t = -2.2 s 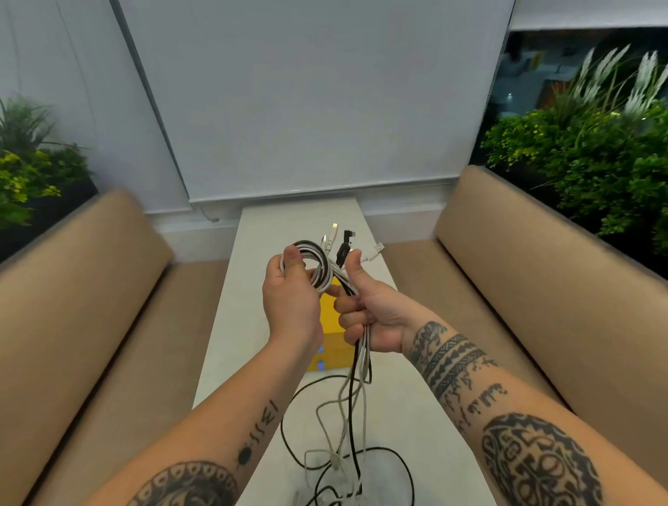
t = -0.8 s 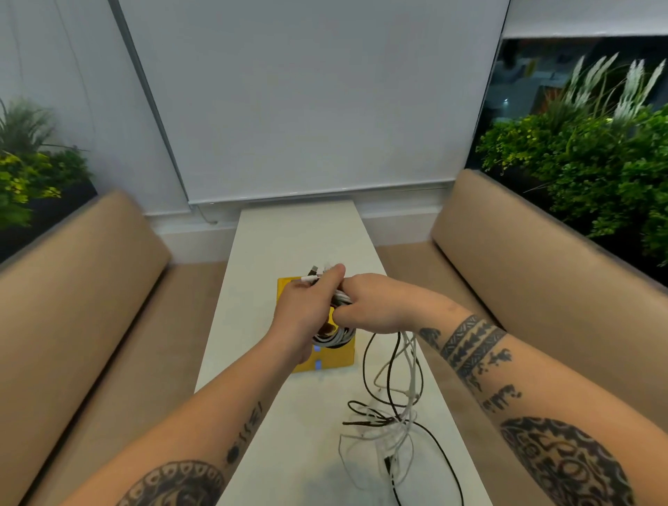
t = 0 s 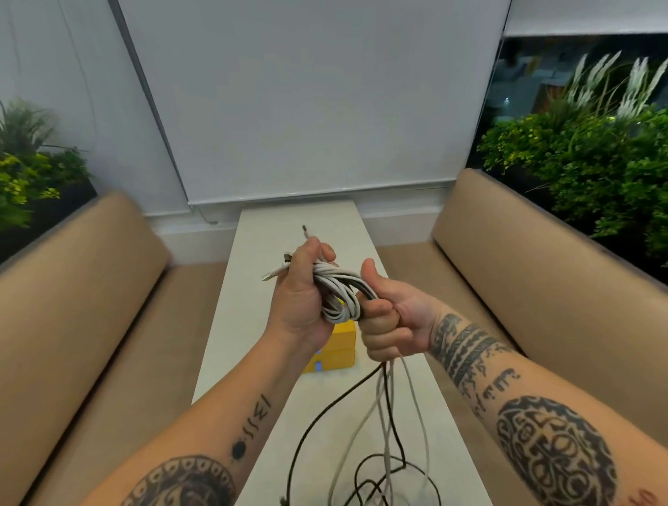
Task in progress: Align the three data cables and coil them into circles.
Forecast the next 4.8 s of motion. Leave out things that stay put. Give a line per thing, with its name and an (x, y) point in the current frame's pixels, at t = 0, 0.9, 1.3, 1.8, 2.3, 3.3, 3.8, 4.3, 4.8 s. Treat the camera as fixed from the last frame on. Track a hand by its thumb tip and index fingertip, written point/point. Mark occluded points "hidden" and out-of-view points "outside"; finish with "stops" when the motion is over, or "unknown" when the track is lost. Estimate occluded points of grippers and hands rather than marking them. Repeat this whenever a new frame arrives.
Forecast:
bundle of black and white data cables: (337, 292) (306, 274) (330, 273) (351, 310) (347, 308) (321, 258) (336, 258) (341, 270) (341, 272)
left hand: (324, 240)/(330, 265) (267, 241)/(287, 252) (289, 251)/(321, 259) (338, 268)/(345, 301) (354, 279)/(355, 295) (312, 233)/(320, 245) (325, 240)/(333, 243) (322, 257)/(338, 263) (322, 254)/(338, 257)
right hand: (352, 260)/(371, 313) (335, 290)/(323, 303) (344, 264)/(337, 283) (351, 292)/(370, 299) (349, 297)/(366, 298) (380, 268)/(370, 284) (366, 289)/(381, 299) (375, 246)/(378, 296) (374, 253)/(359, 295)

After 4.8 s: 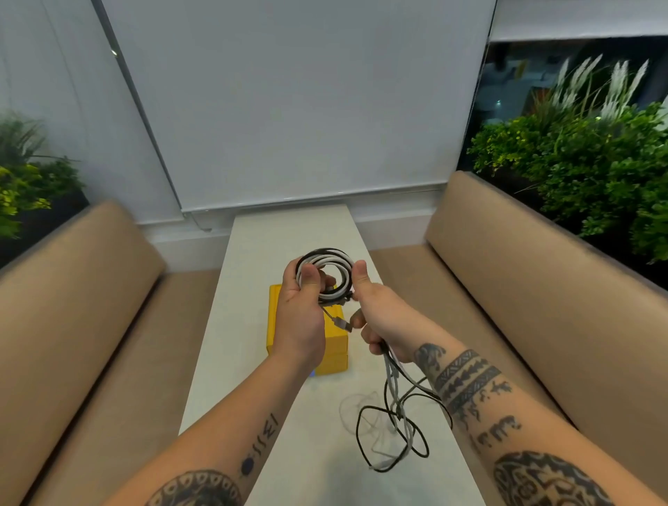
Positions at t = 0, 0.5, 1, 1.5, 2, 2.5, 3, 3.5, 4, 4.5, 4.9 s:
bundle of black and white data cables: (327, 276) (330, 274) (326, 305) (312, 299) (323, 294) (317, 288) (321, 283) (322, 285) (338, 299) (329, 303) (305, 284)
left hand: (307, 259)/(323, 262) (306, 264)/(317, 264) (352, 268)/(342, 283) (326, 257)/(320, 278) (333, 260)/(331, 279) (317, 243)/(316, 265) (310, 235)/(316, 259) (293, 246)/(304, 263) (327, 264)/(336, 280) (339, 256)/(325, 285) (300, 236)/(299, 265)
right hand: (358, 257)/(346, 299) (342, 266)/(335, 286) (329, 289)/(337, 299) (337, 284)/(349, 280) (350, 273)/(359, 311) (347, 279)/(354, 287) (350, 265)/(354, 306) (342, 258)/(325, 288) (350, 264)/(355, 298) (344, 265)/(342, 293) (346, 270)/(351, 274)

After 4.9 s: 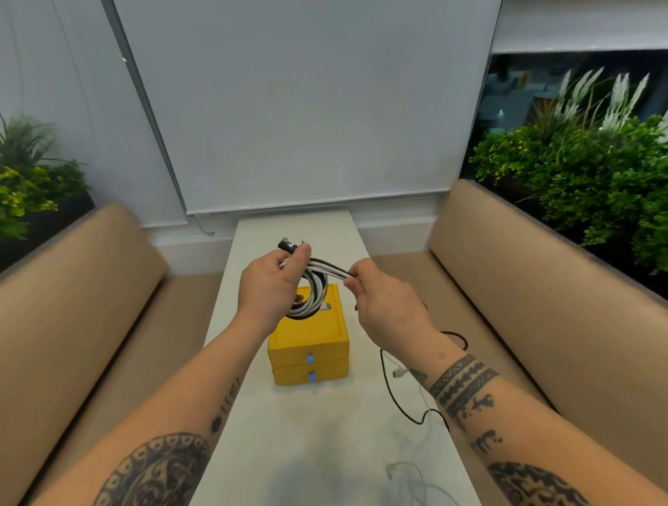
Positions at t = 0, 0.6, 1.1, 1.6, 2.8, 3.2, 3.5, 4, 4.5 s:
bundle of black and white data cables: (308, 289) (317, 282) (313, 281) (333, 285) (311, 303) (334, 314) (334, 314) (310, 286) (321, 293)
left hand: (304, 242)/(303, 270) (288, 250)/(302, 273) (283, 253)/(304, 260) (253, 254)/(277, 276) (324, 282)/(330, 272) (345, 303)/(355, 283) (357, 300)/(347, 287) (309, 244)/(308, 257) (319, 252)/(317, 264)
right hand: (349, 275)/(354, 280) (348, 264)/(341, 302) (322, 272)/(316, 289) (342, 271)/(346, 290) (348, 268)/(353, 296) (347, 304)/(372, 328) (351, 296)/(377, 321) (349, 267)/(345, 265) (308, 347)/(313, 263)

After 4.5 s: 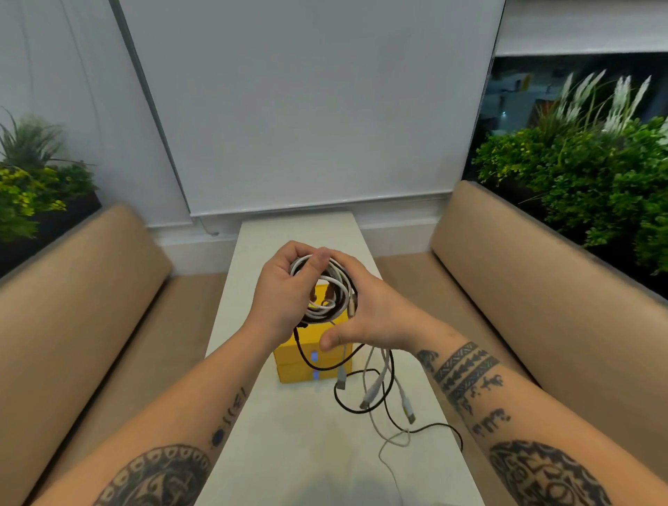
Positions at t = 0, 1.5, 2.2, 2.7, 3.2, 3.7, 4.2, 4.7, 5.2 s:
bundle of black and white data cables: (327, 289) (321, 290) (332, 293) (327, 280) (331, 288) (356, 293) (345, 319) (334, 326) (322, 294)
left hand: (325, 249)/(323, 261) (337, 253)/(331, 259) (328, 254)/(330, 263) (312, 234)/(317, 250) (307, 249)/(313, 263) (318, 269)/(339, 273) (360, 285)/(354, 293) (354, 288)/(339, 305) (336, 246)/(327, 271)
right hand: (315, 341)/(319, 261) (357, 275)/(356, 279) (369, 267)/(359, 309) (364, 279)/(356, 271) (360, 274)/(343, 292) (350, 275)/(357, 292) (333, 301)/(354, 311) (331, 307)/(348, 310) (349, 271)/(351, 249)

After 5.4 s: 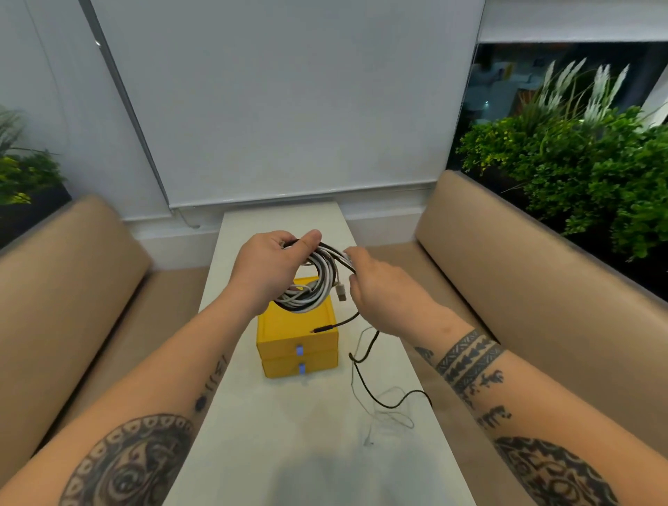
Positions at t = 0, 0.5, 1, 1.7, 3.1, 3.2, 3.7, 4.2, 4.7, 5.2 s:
bundle of black and white data cables: (309, 280) (325, 286) (316, 274) (331, 278) (301, 310) (300, 301) (311, 282) (303, 274) (325, 333) (330, 342)
left hand: (315, 227)/(308, 255) (314, 235)/(314, 264) (284, 232)/(302, 255) (299, 238)/(316, 257) (305, 268)/(305, 289) (296, 259)/(297, 284) (288, 250)/(298, 264) (296, 246)/(293, 265) (310, 268)/(335, 295) (351, 319)/(346, 319)
right hand: (349, 275)/(345, 254) (359, 263)/(364, 294) (341, 259)/(334, 254) (335, 271)/(332, 248) (351, 284)/(348, 296) (358, 278)/(353, 298) (339, 297)/(336, 323) (316, 316)/(333, 331) (308, 305)/(311, 303) (313, 303)/(328, 312)

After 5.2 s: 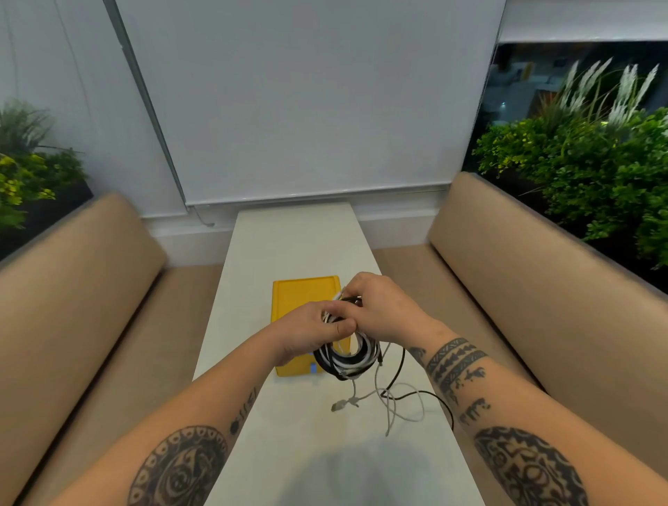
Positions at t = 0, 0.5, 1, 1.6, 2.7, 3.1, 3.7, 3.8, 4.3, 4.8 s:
bundle of black and white data cables: (345, 342) (348, 346) (334, 310) (311, 282) (321, 303) (319, 314) (304, 278) (305, 278) (330, 278) (347, 295)
left hand: (367, 320)/(361, 319) (350, 293)/(356, 325) (319, 262)/(334, 292) (273, 252)/(297, 266) (314, 262)/(328, 281) (324, 275)/(330, 292) (280, 245)/(286, 255) (281, 245)/(288, 256) (306, 260)/(314, 268) (331, 265)/(336, 275)
right hand: (328, 303)/(343, 312) (352, 282)/(366, 303) (371, 267)/(363, 270) (345, 299)/(334, 285) (332, 291)/(335, 282) (328, 298)/(329, 283) (359, 289)/(343, 288) (360, 295)/(345, 281) (340, 279)/(335, 284) (356, 293)/(353, 283)

